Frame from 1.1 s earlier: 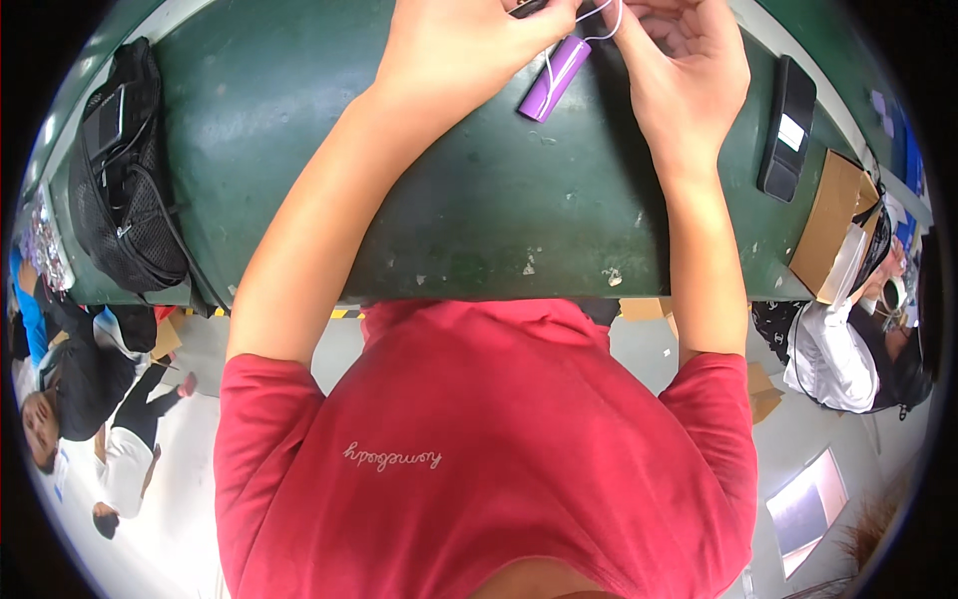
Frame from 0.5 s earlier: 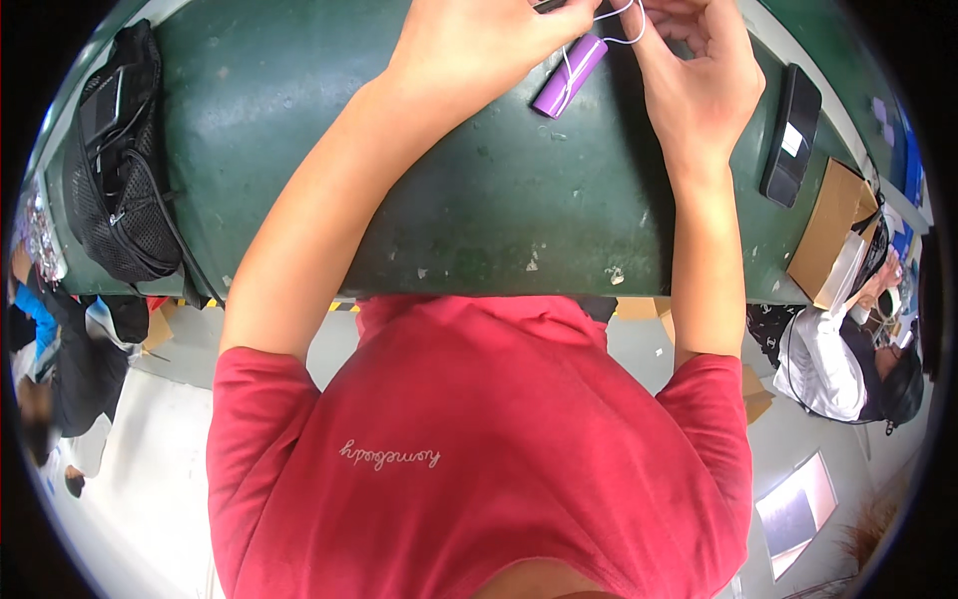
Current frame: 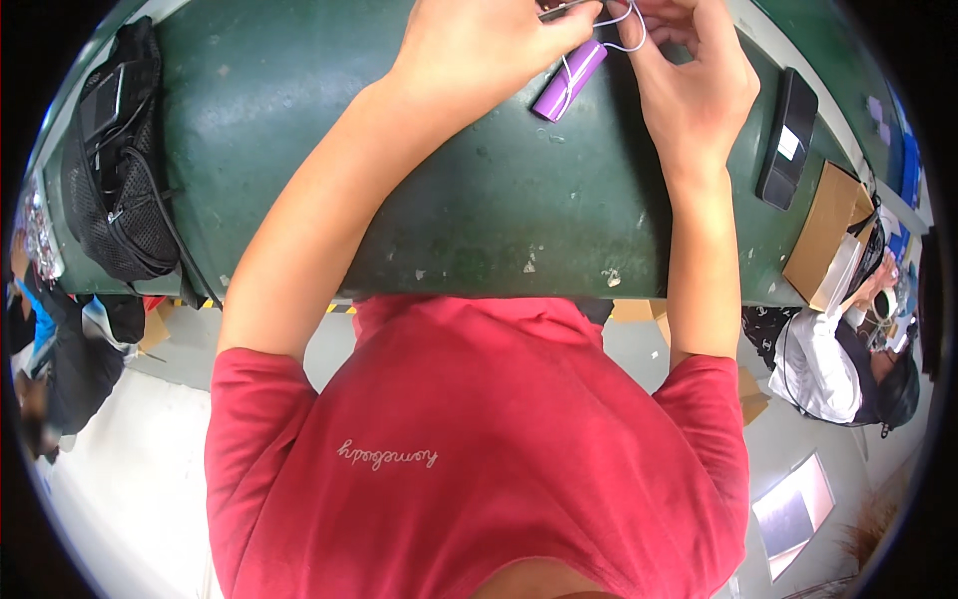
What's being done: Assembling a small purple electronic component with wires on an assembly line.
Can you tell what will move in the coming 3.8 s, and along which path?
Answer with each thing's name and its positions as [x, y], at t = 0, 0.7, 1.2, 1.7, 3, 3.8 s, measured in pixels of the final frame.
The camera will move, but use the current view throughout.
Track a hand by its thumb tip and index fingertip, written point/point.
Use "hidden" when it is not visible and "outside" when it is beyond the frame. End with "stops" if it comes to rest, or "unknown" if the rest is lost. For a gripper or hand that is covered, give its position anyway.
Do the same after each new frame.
purple battery with wired circuit board: [570, 79] [566, 82] [569, 82] [555, 80] [542, 63] [548, 53]
round lavender component with white top: hidden hidden outside [643, 6] [643, 6] hidden
left hand: [582, 6]/outside [576, 11]/outside [587, 17]/outside [559, 11]/outside outside outside
right hand: [618, 3]/outside [613, 10]/[639, 3] [612, 16]/[636, 9] [646, 67]/[658, 58] [610, 0]/outside unknown

